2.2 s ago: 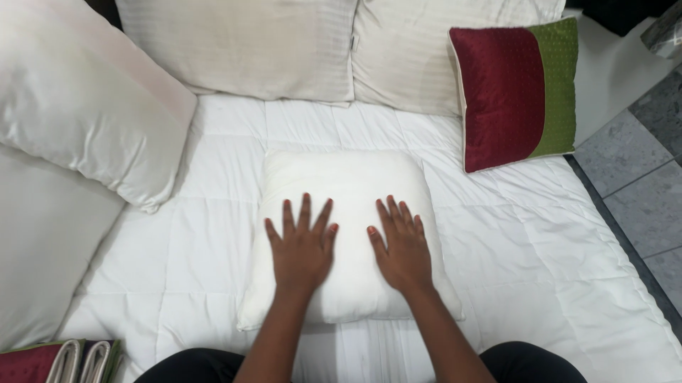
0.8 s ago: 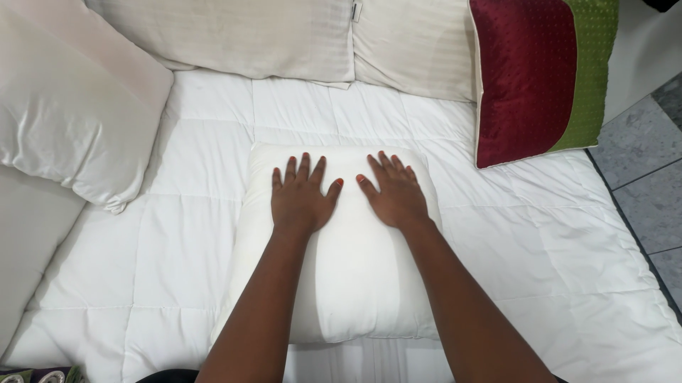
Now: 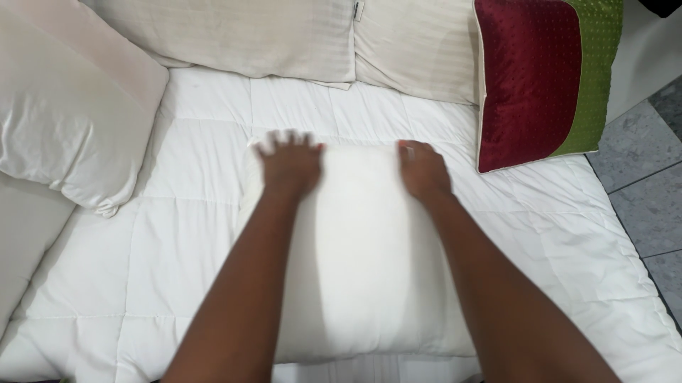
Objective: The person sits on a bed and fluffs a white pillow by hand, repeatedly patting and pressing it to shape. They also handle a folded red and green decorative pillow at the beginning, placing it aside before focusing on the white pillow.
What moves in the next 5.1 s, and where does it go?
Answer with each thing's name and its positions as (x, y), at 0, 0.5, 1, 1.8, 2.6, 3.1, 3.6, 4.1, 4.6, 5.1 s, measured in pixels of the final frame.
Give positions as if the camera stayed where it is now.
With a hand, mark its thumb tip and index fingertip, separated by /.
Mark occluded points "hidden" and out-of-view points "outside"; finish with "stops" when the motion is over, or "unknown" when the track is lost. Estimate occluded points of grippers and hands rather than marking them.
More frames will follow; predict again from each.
white square pillow: (350, 247) (344, 253) (339, 249) (337, 246) (338, 241) (348, 258) (342, 260) (343, 265) (345, 264) (352, 269)
left hand: (318, 146)/(304, 131) (315, 173)/(295, 156) (357, 262)/(348, 226) (325, 219)/(304, 183) (284, 207)/(254, 185) (291, 221)/(260, 199) (328, 223)/(320, 189) (280, 214)/(257, 183) (349, 245)/(340, 209) (296, 249)/(271, 213)
right hand: (401, 144)/(405, 146) (379, 172)/(389, 158) (369, 261)/(377, 220) (394, 222)/(407, 190) (400, 209)/(408, 181) (407, 218)/(423, 187) (367, 227)/(370, 194) (414, 210)/(423, 184) (371, 249)/(372, 211) (411, 235)/(432, 200)

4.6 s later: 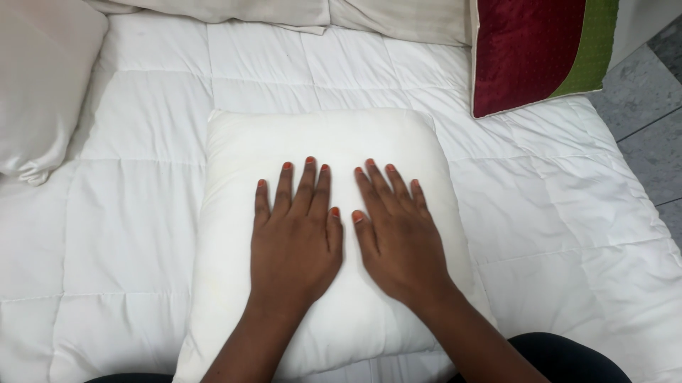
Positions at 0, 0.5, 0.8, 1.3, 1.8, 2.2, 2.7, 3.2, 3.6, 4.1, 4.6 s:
white square pillow: (330, 234) (339, 240) (334, 234) (329, 202) (322, 204) (326, 198) (323, 197) (319, 195) (323, 195) (332, 211) (323, 227)
left hand: (334, 211)/(321, 171) (272, 220)/(240, 180) (266, 202)/(222, 169) (287, 206)/(257, 159) (324, 247)/(327, 201) (273, 209)/(262, 167) (290, 190)/(260, 145) (296, 192)/(287, 155) (278, 185)/(263, 148) (237, 185)/(217, 150) (315, 195)/(302, 153)
right hand: (359, 216)/(360, 173) (406, 198)/(428, 158) (399, 179)/(416, 145) (385, 205)/(406, 157) (330, 245)/(344, 192) (351, 220)/(376, 171) (371, 180)/(395, 133) (359, 192)/(369, 148) (400, 173)/(413, 140) (422, 184)/(434, 155) (353, 194)/(354, 151)

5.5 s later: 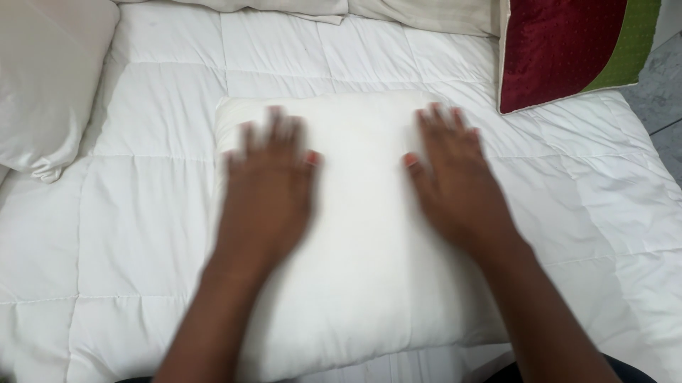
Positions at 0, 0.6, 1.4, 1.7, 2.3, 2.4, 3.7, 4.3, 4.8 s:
white square pillow: (346, 226) (345, 225) (340, 221) (346, 226) (339, 201) (337, 203) (324, 205) (333, 203) (335, 210)
left hand: (302, 152)/(278, 123) (293, 166)/(283, 136) (364, 213)/(348, 164) (307, 190)/(290, 144) (249, 156)/(212, 127) (247, 159)/(213, 131) (348, 272)/(345, 222) (335, 282)/(320, 230) (324, 280)/(319, 235)
right hand: (410, 157)/(426, 115) (416, 166)/(418, 130) (386, 195)/(387, 149) (418, 181)/(424, 141) (437, 155)/(445, 127) (431, 154)/(438, 127) (363, 255)/(371, 203) (360, 274)/(362, 221) (367, 272)/(362, 224)

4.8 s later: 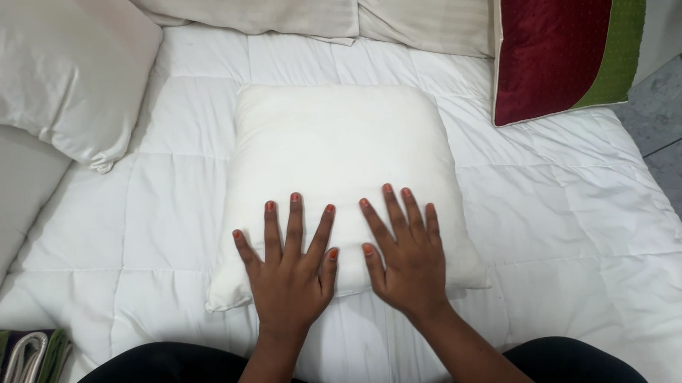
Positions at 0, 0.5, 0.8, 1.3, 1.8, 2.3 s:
left hand: (333, 247)/(329, 208) (312, 212)/(284, 177) (362, 211)/(346, 165) (320, 182)/(315, 143) (338, 180)/(326, 136) (310, 172)/(304, 136)
right hand: (369, 243)/(365, 202) (394, 211)/(401, 170) (352, 218)/(348, 177) (380, 189)/(385, 150) (383, 175)/(398, 135) (395, 168)/(399, 136)

